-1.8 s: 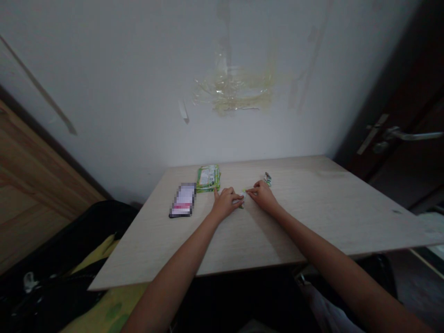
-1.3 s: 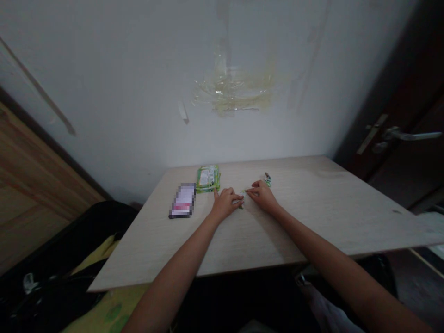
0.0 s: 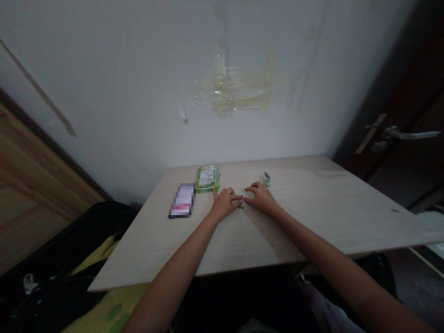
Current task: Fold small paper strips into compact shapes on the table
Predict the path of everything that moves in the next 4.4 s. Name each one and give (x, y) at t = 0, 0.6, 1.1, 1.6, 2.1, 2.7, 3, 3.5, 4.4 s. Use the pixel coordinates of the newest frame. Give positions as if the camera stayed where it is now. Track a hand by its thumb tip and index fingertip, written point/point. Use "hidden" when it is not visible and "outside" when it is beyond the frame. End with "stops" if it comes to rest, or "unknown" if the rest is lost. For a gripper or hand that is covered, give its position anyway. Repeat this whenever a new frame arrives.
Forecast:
right hand: (245, 198)/(246, 190) (244, 202)/(245, 190) (244, 207)/(246, 191) (245, 202)/(246, 191) (244, 208)/(246, 191) (248, 200)/(246, 200) (248, 197)/(247, 195) (248, 192)/(245, 190) (246, 198)/(246, 189)

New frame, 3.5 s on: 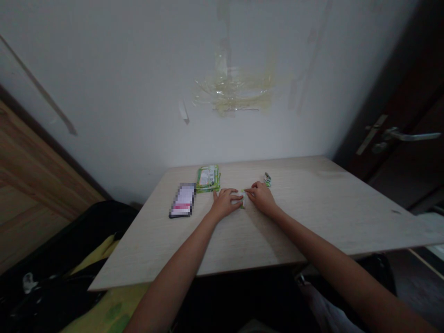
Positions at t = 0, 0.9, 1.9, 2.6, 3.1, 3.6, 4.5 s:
left hand: (242, 203)/(242, 199) (242, 203)/(240, 196) (243, 198)/(243, 190) (244, 198)/(246, 193) (246, 199)/(245, 194) (246, 199)/(245, 195) (242, 199)/(243, 192)

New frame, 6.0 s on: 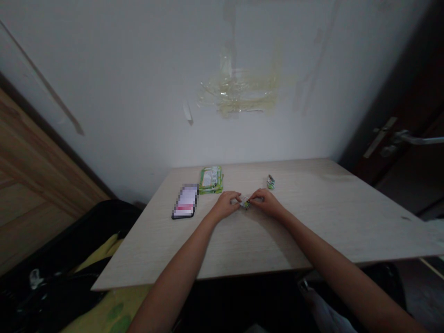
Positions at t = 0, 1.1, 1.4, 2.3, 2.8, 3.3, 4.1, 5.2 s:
left hand: (238, 205)/(241, 203) (240, 199)/(239, 200) (244, 195)/(242, 193) (242, 194)/(241, 194) (243, 195)/(243, 196) (243, 197)/(241, 198) (245, 201)/(244, 200) (244, 202)/(244, 196)

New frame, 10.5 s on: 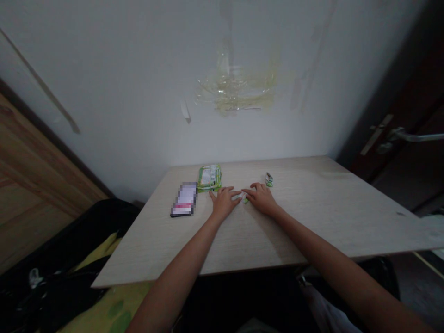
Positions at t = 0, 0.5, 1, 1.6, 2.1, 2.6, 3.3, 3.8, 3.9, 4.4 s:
right hand: (247, 196)/(243, 190) (248, 198)/(247, 194) (248, 199)/(247, 192) (251, 193)/(250, 194) (252, 195)/(251, 195) (250, 199)/(245, 198) (251, 199)/(247, 195) (251, 198)/(250, 197) (251, 198)/(251, 197) (251, 198)/(247, 194)

